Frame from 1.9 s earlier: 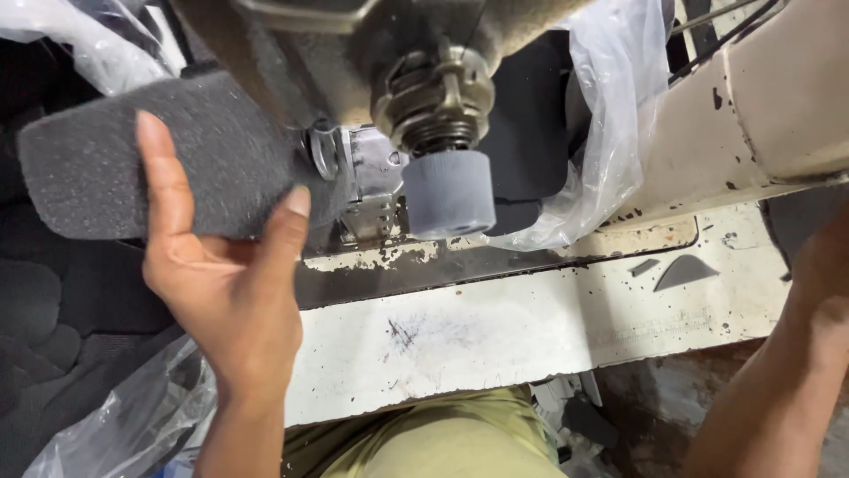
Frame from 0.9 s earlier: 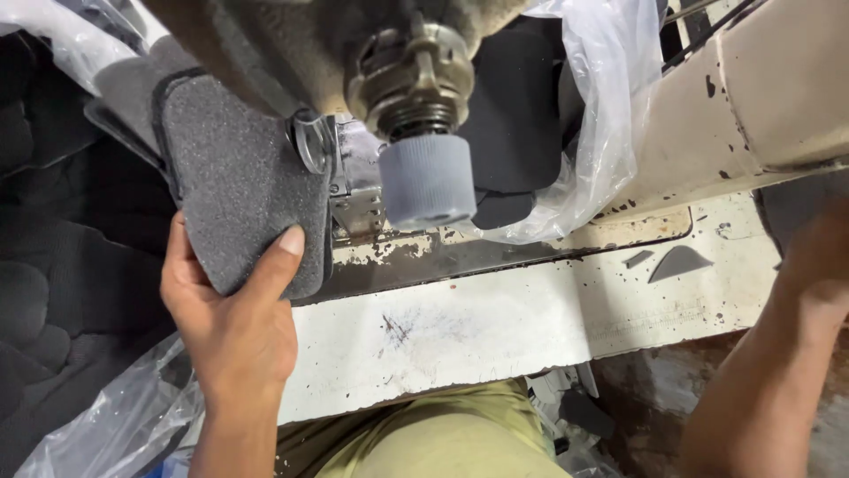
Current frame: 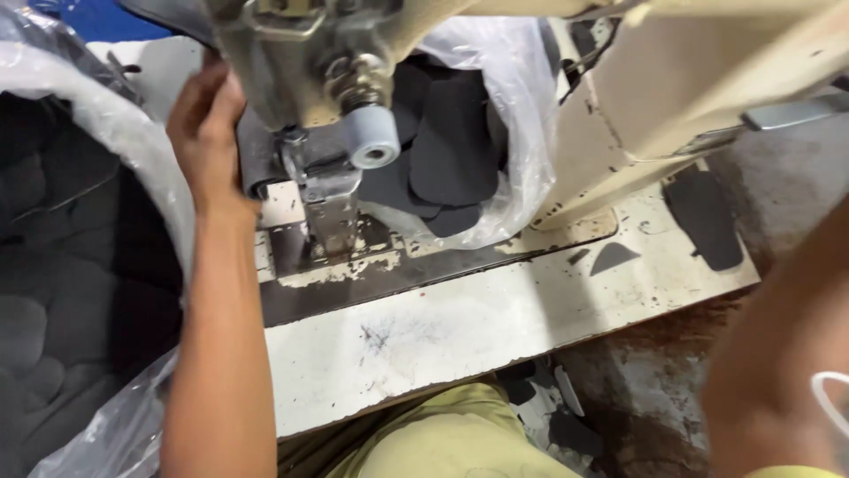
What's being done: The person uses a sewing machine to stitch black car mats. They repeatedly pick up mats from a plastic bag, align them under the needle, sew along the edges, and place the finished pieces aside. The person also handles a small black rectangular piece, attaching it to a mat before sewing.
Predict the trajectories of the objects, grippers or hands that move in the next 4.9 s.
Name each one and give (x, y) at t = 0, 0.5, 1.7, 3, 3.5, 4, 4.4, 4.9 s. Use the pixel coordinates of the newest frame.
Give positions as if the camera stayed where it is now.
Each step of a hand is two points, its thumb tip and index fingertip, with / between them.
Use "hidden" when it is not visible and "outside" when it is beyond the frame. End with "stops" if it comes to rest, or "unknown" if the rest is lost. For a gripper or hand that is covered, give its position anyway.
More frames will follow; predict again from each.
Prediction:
grey foam-backed mat piece: (257, 146) (250, 172) stops
grey foam pad: hidden hidden (444, 211) (506, 269) (404, 394) (409, 290) (364, 334) (372, 353)
black fabric mat piece: hidden hidden hidden hidden (351, 339) (360, 341) (352, 325) (339, 302)
clear plastic bag of foam pads: (524, 133) (506, 146) (506, 239) stops
left hand: (225, 89)/(230, 87) (409, 279)/(396, 259) (418, 306)/(409, 267) (101, 300)/(100, 297) (372, 380)/(361, 375) (348, 377)/(345, 356) (327, 351)/(345, 343) (363, 396)/(302, 328)
right hand: (612, 265)/(637, 256) (515, 117)/(506, 108) (444, 208)/(436, 174) (509, 302)/(515, 287) (385, 360)/(385, 345) (415, 349)/(411, 317) (377, 370)/(367, 337) (379, 350)/(378, 293)

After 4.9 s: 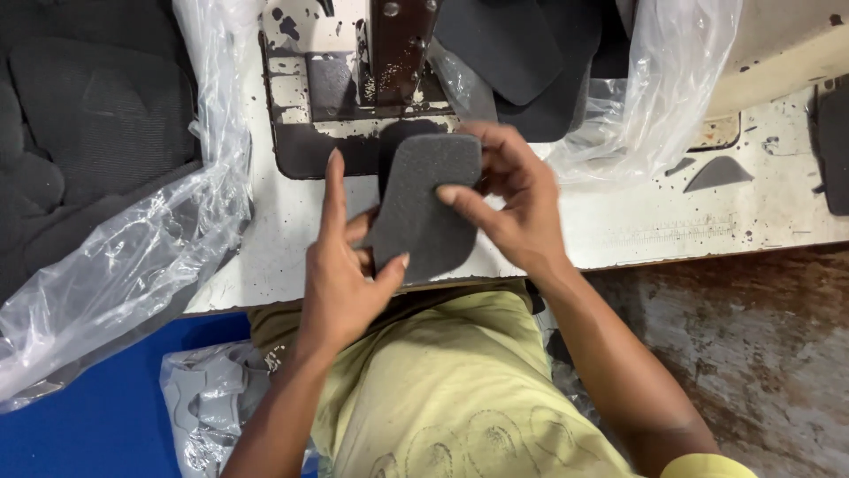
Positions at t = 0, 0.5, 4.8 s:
grey foam pad: (424, 208) (386, 236) outside
black fabric mat piece: (395, 137) (398, 160) hidden
left hand: (403, 256)/(343, 162) (389, 296)/(405, 230) (323, 38)/outside
right hand: (437, 203)/(448, 132) (426, 202)/(428, 167) unknown

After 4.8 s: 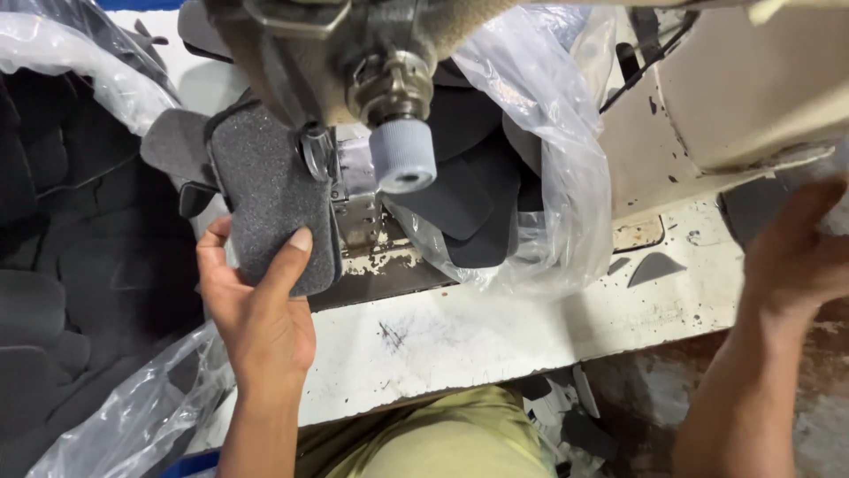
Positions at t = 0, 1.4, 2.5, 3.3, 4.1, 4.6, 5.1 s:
grey foam pad: (272, 199) (284, 166) stops
grey foam pad: hidden (472, 177) (464, 277) (392, 337) (348, 360) (361, 354) (363, 356)
left hand: (298, 238)/(238, 213) (473, 281)/(469, 258) (437, 303)/(418, 265) (120, 395)/outside (192, 400)/(183, 376) (159, 413)/(162, 336) (98, 380)/(49, 318)

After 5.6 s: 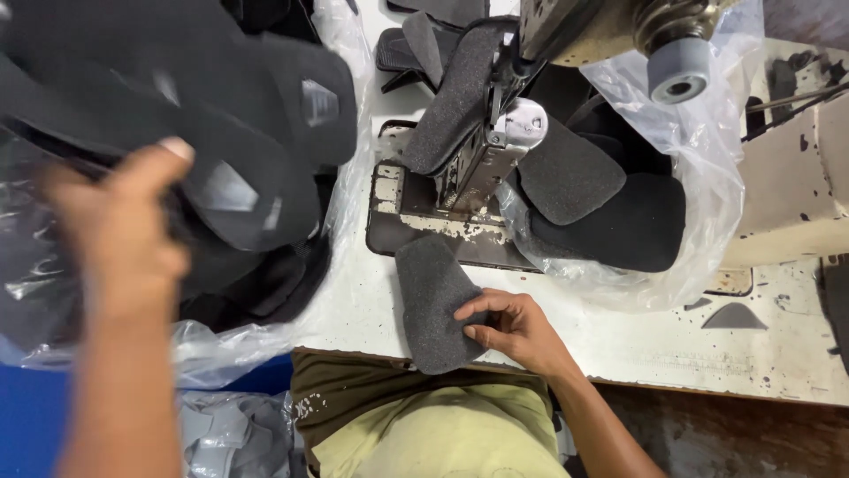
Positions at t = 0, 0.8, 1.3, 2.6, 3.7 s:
grey foam pad: (436, 304) (490, 299) (526, 258) (508, 286) (475, 300)
black fabric mat piece: hidden (317, 266) (475, 291) hidden (459, 214)
bunch of black fabric pieces with logos: (186, 126) (243, 193) stops
left hand: (176, 157)/(126, 147) (345, 306)/(320, 262) (456, 356)/(471, 321) (492, 327)/(489, 286) (457, 357)/(495, 293)
right hand: (468, 335)/(458, 324) (515, 334)/(506, 319) (521, 317)/(527, 317) (514, 325)/(515, 295) (532, 276)/(525, 254)

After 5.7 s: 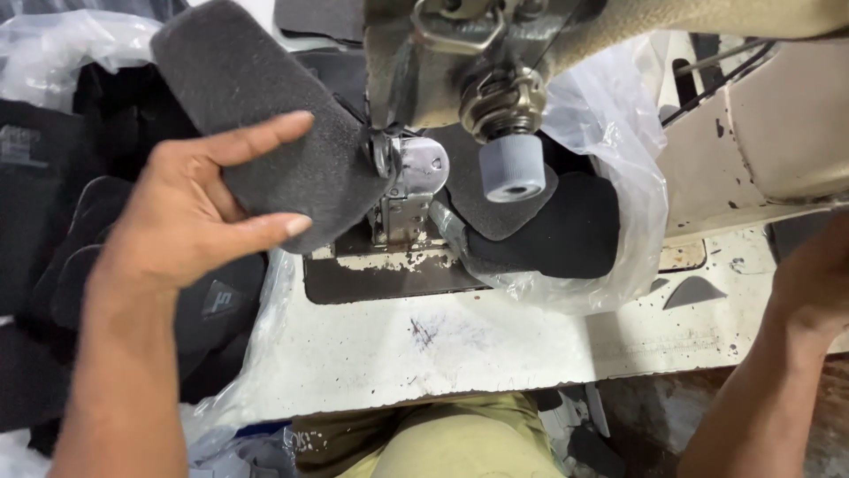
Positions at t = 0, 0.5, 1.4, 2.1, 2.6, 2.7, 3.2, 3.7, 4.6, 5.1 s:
grey foam pad: (272, 126) (274, 186) (318, 215) (338, 181) (325, 164) (320, 135) (336, 150) stops
grey foam pad: (494, 197) (494, 197) (494, 197) (494, 197) (494, 197) (494, 197) (480, 181) (487, 185) (424, 304) (392, 322)
black fabric mat piece: hidden hidden hidden hidden hidden hidden hidden hidden (364, 308) (353, 294)
left hand: (288, 235)/(291, 134) (374, 233)/(320, 154) (305, 271)/(277, 229) (361, 226)/(333, 181) (302, 169)/(273, 205) (299, 102)/(292, 127) (212, 300)/(179, 307) (237, 321)/(131, 331) (358, 340)/(360, 318) (370, 350)/(374, 320)
right hand: (837, 246)/(819, 229) outside/(841, 230) outside/(837, 260) outside outside (787, 203)/(794, 187) (492, 195)/(505, 166) (506, 182)/(511, 159) (444, 335)/(446, 289) (400, 355)/(392, 308)

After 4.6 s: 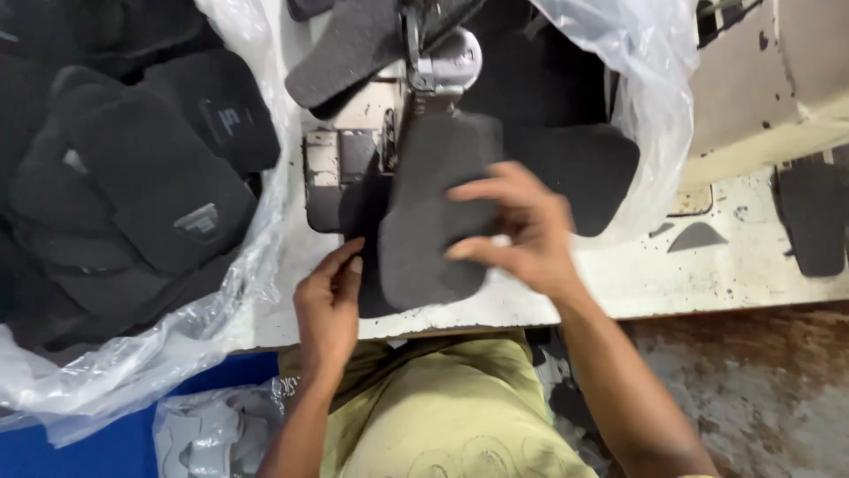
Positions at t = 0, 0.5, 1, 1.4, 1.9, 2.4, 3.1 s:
grey foam pad: (435, 212) (389, 243) (395, 260) (357, 271) (397, 58) outside outside
black fabric mat piece: (363, 232) (354, 213) (377, 186) (373, 200) hidden hidden hidden
left hand: (356, 263)/(359, 243) (369, 273)/(373, 246) (390, 309)/(311, 237) (373, 324)/(376, 252) (418, 179)/(379, 72) (325, 80)/outside (328, 52)/outside
right hand: (453, 248)/(459, 199) (401, 276)/(395, 229) (422, 225)/(436, 212) (419, 235)/(417, 217) (443, 67)/(459, 50) (808, 89)/(814, 82) outside

